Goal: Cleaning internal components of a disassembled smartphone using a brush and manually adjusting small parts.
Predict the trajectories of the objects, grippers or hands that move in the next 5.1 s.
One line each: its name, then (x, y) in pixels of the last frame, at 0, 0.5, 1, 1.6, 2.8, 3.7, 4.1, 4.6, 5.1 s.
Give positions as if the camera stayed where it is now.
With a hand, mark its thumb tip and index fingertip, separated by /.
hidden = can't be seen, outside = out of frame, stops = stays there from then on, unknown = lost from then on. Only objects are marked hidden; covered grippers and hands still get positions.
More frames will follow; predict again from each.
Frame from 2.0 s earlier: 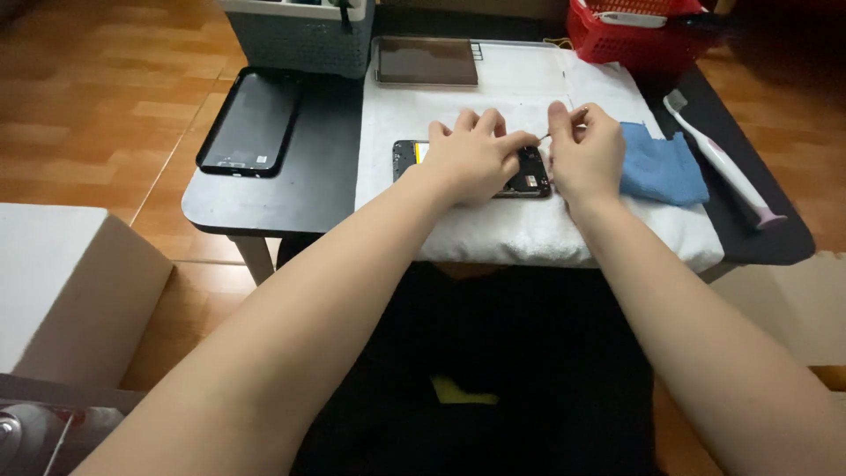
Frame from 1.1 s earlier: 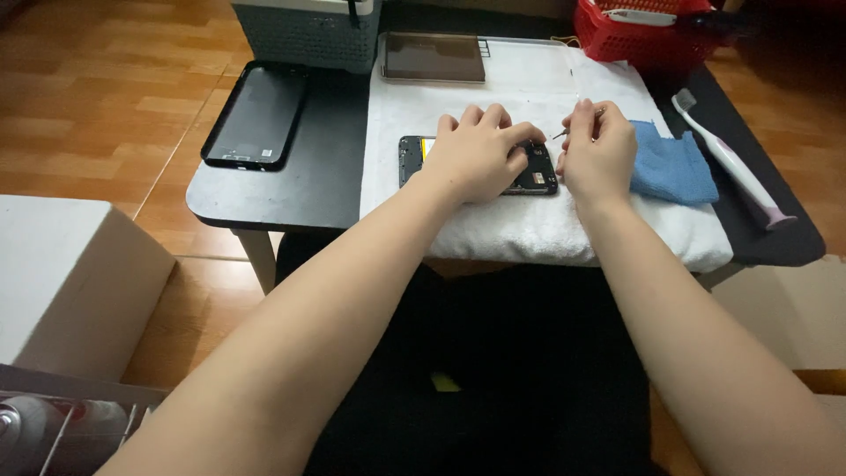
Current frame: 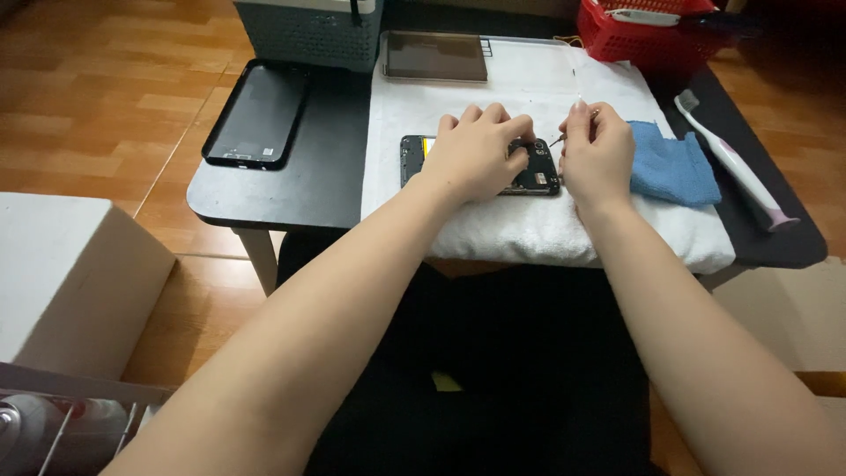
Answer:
right hand: (584, 102)/(563, 130) (581, 104)/(561, 131) (580, 105)/(562, 132) (580, 106)/(561, 132) (579, 107)/(558, 132) (565, 118)/(559, 144) (559, 115)/(558, 146) (550, 126)/(572, 156) (546, 128)/(564, 156)

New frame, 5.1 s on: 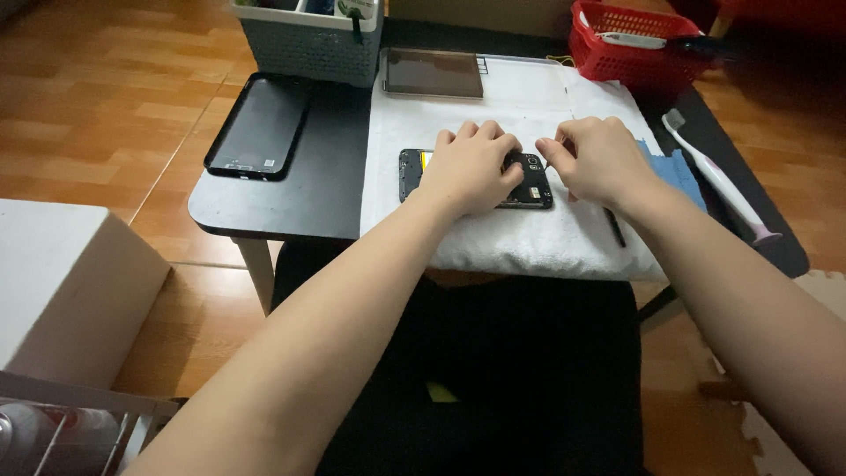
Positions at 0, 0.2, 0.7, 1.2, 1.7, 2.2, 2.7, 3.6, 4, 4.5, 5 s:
small silver precision screwdriver: (566, 148) (564, 149) (556, 153) stops
right hand: (540, 144)/(557, 171) (542, 147)/(552, 172) (546, 153)/(543, 151) (542, 146)/(546, 169) (551, 149)/(545, 137) (535, 140)/(540, 140) (550, 154)/(541, 143) (546, 152)/(542, 166) (549, 146)/(539, 146) (539, 139)/(543, 160) (555, 153)/(543, 144)

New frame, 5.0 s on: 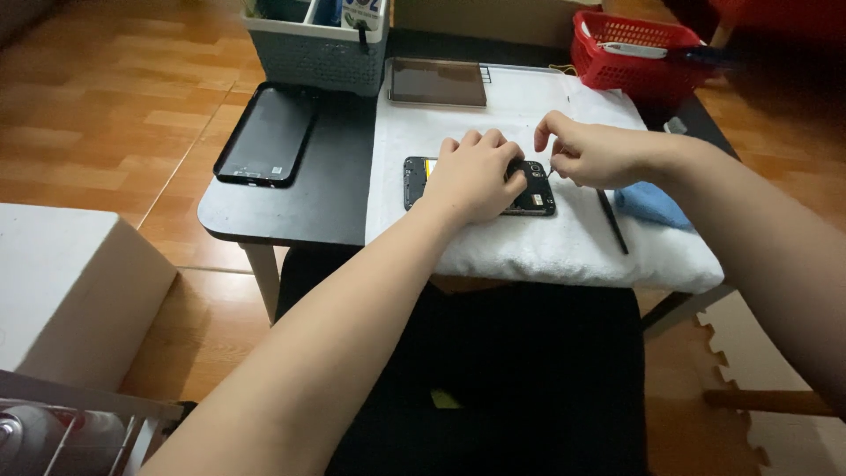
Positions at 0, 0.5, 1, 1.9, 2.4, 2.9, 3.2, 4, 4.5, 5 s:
left hand: (522, 172)/(518, 159) (523, 173)/(518, 157) (523, 173)/(519, 158) (521, 172)/(517, 157) (524, 173)/(518, 159) (524, 174)/(521, 155) (524, 171)/(525, 161) (417, 108)/(421, 111) (384, 99)/(384, 99) (376, 105)/(388, 93)
right hand: (558, 160)/(546, 151) (555, 156)/(543, 164) (559, 181)/(548, 182) (550, 174)/(555, 178) (549, 175)/(561, 183) (551, 151)/(565, 158) (536, 156)/(537, 164) (595, 220)/(555, 209) (583, 230)/(546, 210) (580, 232)/(545, 211)

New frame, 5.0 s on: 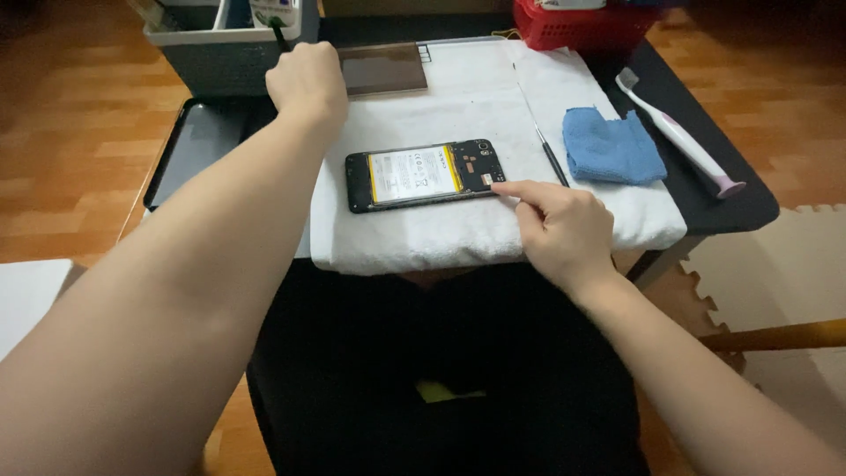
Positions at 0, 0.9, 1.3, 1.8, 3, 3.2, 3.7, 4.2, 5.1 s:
small silver precision screwdriver: hidden (546, 183) (537, 135) (521, 146) (512, 148) (511, 148) (508, 149) (505, 162) (506, 160)
left hand: (314, 102)/(325, 88) (408, 114)/(414, 112) (432, 143)/(431, 148) (429, 149)/(430, 145) stops
right hand: (532, 205)/(495, 188) (543, 184)/(542, 165) (500, 141)/(515, 152) (491, 131)/(505, 158) (488, 140)/(526, 166) (487, 141)/(523, 168) (507, 157)/(514, 158) (489, 138)/(509, 162) (501, 138)/(503, 140)

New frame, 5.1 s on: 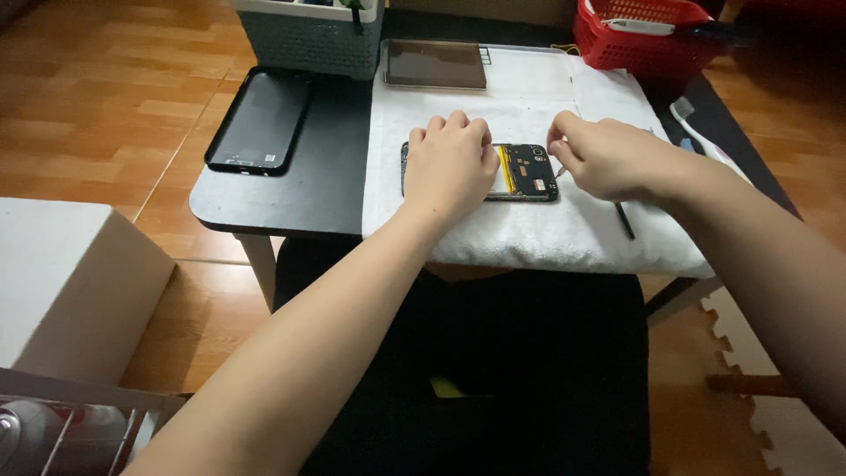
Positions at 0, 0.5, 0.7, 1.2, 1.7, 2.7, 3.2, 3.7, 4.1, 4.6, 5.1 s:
right hand: (564, 147)/(562, 149) (566, 160)/(556, 141) (558, 155)/(551, 146) (566, 163)/(550, 142) (556, 160)/(545, 145) (560, 170)/(544, 148) (566, 163)/(548, 148) (566, 166)/(547, 150) (568, 166)/(545, 152) (564, 165)/(548, 151) (560, 171)/(548, 146)

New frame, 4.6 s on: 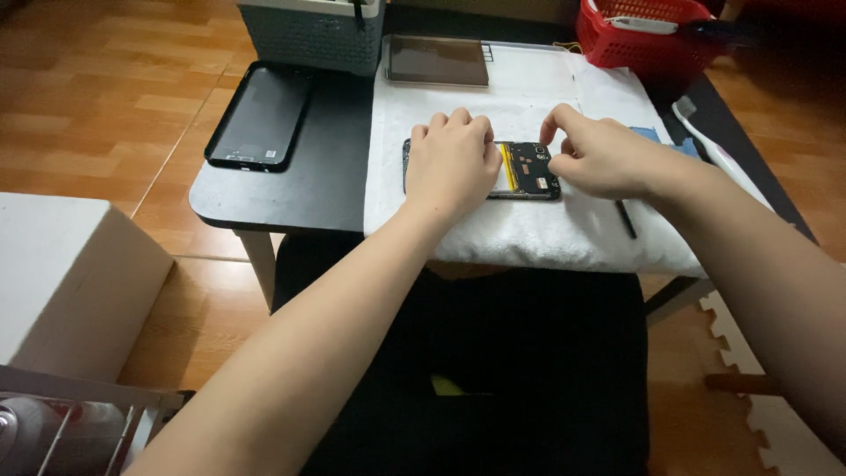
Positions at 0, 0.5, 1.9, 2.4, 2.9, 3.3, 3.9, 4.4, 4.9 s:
right hand: (565, 164)/(549, 149) (562, 170)/(550, 144) (567, 172)/(548, 150) (569, 173)/(551, 155) (567, 175)/(549, 158) (564, 178)/(551, 163) stops

